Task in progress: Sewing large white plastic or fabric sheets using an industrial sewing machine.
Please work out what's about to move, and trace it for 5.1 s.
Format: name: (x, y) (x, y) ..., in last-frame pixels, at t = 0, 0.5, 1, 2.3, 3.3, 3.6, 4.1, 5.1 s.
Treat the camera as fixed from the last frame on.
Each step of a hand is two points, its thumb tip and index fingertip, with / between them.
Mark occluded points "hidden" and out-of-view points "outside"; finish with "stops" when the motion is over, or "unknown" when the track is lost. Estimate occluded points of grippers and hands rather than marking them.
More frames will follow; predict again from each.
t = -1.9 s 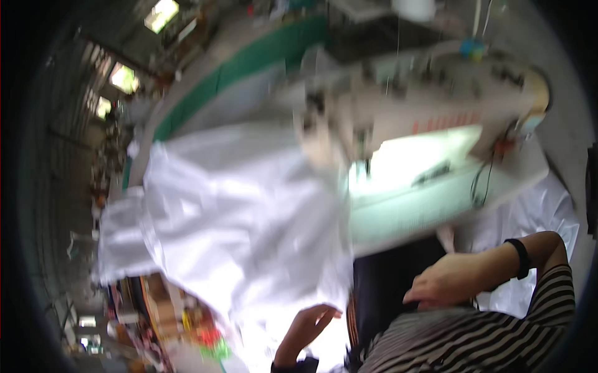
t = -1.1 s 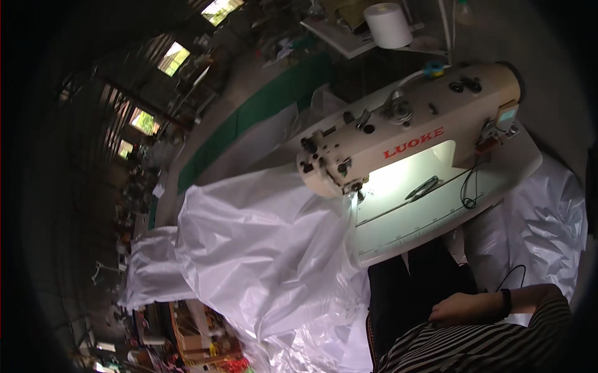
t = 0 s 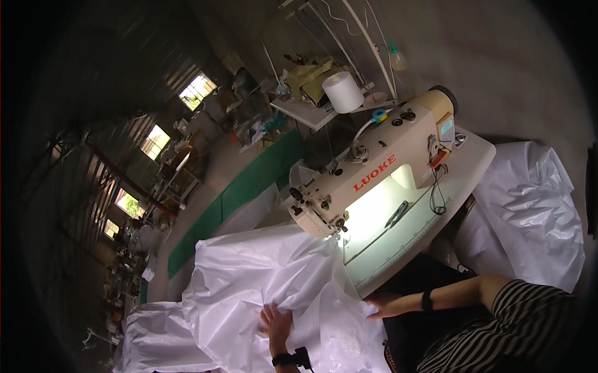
large white sack with clear plastic liner: (278, 303) (311, 310) (316, 321) (332, 333) (341, 345) (341, 347) (335, 343) (341, 344)
left hand: (292, 312)/(272, 304) (294, 329)/(279, 319) (331, 359)/(316, 346) outside (416, 372)/(415, 369) outside outside/(359, 368) outside
right hand: (367, 316)/(366, 303) (439, 304)/(434, 296) (390, 347)/(387, 349) (443, 347)/(442, 349) (422, 362)/(418, 362) (430, 365)/(429, 360) (430, 372)/(432, 368) (440, 339)/(441, 331)

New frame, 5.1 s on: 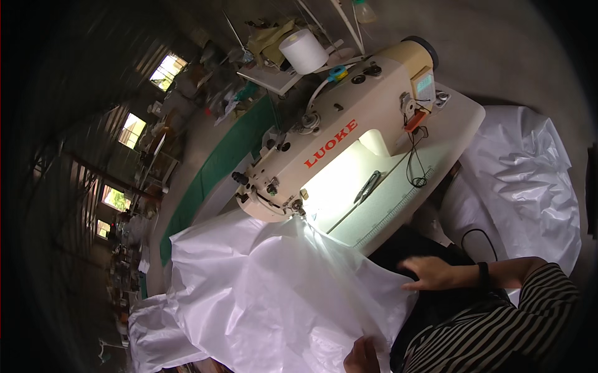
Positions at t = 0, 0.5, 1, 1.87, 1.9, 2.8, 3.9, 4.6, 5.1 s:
large white sack with clear plastic liner: (280, 294) (274, 301) (269, 298) (265, 287) (266, 286) (261, 286) (270, 292) stops
left hand: (367, 341)/(365, 339) (383, 334)/(382, 334) (392, 329)/(391, 329) (395, 331)/(392, 331) (393, 332)/(390, 331) (358, 299)/(347, 285) (325, 329)/(323, 326) (365, 333)/(364, 331) (365, 334)/(363, 330)
right hand: (403, 292)/(404, 281) (409, 354)/(408, 348) (366, 292)/(357, 310) (364, 279)/(352, 265) (363, 279)/(351, 266) (340, 254)/(337, 240) (390, 305)/(398, 300) (385, 351)/(391, 341) (380, 328)/(381, 320)

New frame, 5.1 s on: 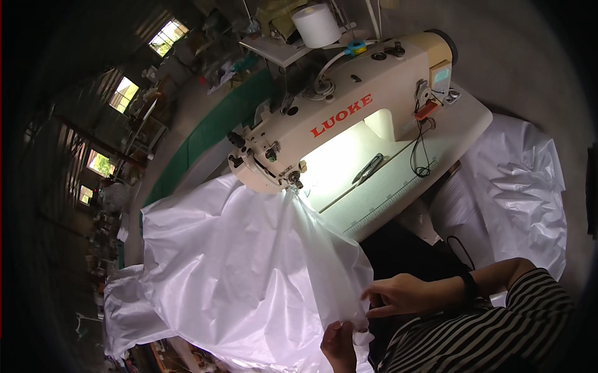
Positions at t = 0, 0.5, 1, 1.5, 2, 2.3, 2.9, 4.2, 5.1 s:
large white sack with clear plastic liner: (252, 272) (250, 268) (247, 273) (241, 264) (236, 261) (248, 258) (235, 255) (223, 266) (232, 237)
left hand: (351, 323)/(349, 319) (335, 325)/(337, 323) (357, 319)/(357, 318) (373, 314)/(373, 313) (365, 289)/(362, 288) (338, 309)/(319, 307) (274, 315)/(259, 315) (313, 227)/(308, 208) (312, 229)/(308, 216)
right hand: (368, 319)/(369, 311) (373, 306)/(384, 299) (381, 347)/(383, 340) (330, 259)/(330, 234) (335, 239)/(323, 219) (366, 267)/(350, 246) (335, 249)/(326, 232) (320, 219)/(322, 216) (336, 244)/(341, 248)

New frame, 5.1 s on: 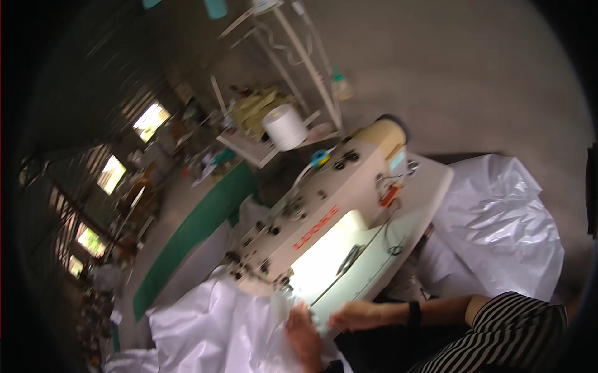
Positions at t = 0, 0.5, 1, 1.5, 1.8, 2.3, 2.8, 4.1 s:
large white sack with clear plastic liner: (238, 331) (244, 344) (232, 341) (216, 346) (235, 351) (236, 343) (263, 348) (276, 361)
left hand: (309, 317)/(304, 306) outside/(343, 369) (226, 366)/(207, 362) outside outside outside outside outside
right hand: (332, 326)/(337, 328) (345, 352)/(342, 350) (342, 324)/(334, 315) (271, 365)/(257, 357) (320, 368)/(302, 365) (345, 353)/(338, 353) (391, 368)/(376, 360) (406, 350)/(401, 341)

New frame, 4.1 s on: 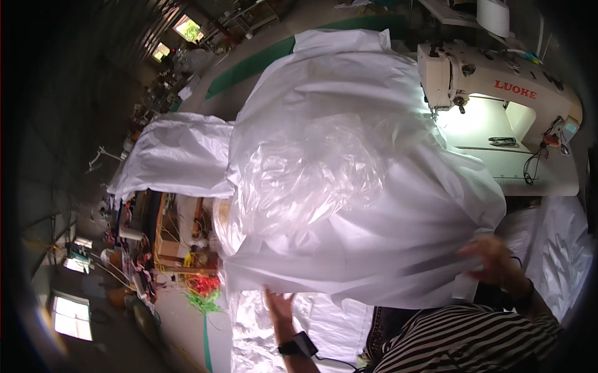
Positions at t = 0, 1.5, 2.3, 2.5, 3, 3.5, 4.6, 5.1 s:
large white sack with clear plastic liner: (355, 177) (360, 145) (357, 149) (357, 150) (370, 152) (369, 155) (378, 159) (374, 159)
left hand: (263, 286)/(268, 278) (337, 199)/(332, 181) (253, 210)/(236, 192) (194, 217)/(189, 214) (380, 275)/(384, 269) (330, 221)/(323, 206) (399, 248)/(399, 231) (416, 253)/(416, 247)
right hand: (467, 269)/(469, 257) (438, 254)/(435, 239) (436, 262)/(430, 256) (439, 266)/(435, 260) (445, 267)/(438, 260) (445, 261)/(440, 254) (455, 247)/(450, 230) (451, 240)/(454, 219)

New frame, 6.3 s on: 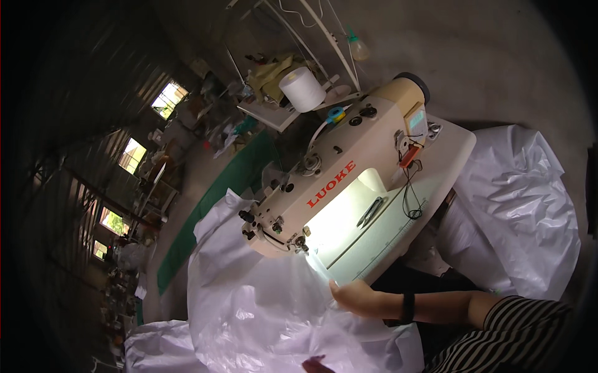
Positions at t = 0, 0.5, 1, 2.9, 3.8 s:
large white sack with clear plastic liner: (271, 303) (275, 316) (290, 313) (280, 308) (281, 308)
left hand: (313, 359)/(318, 361) (358, 342)/(335, 343) (422, 339)/(423, 334) (381, 347)/(370, 337) (327, 360)/(315, 360)
right hand: (344, 297)/(334, 281) (375, 328)/(366, 306) (407, 311)/(402, 310) (413, 314)/(410, 309) (422, 302)/(419, 299)

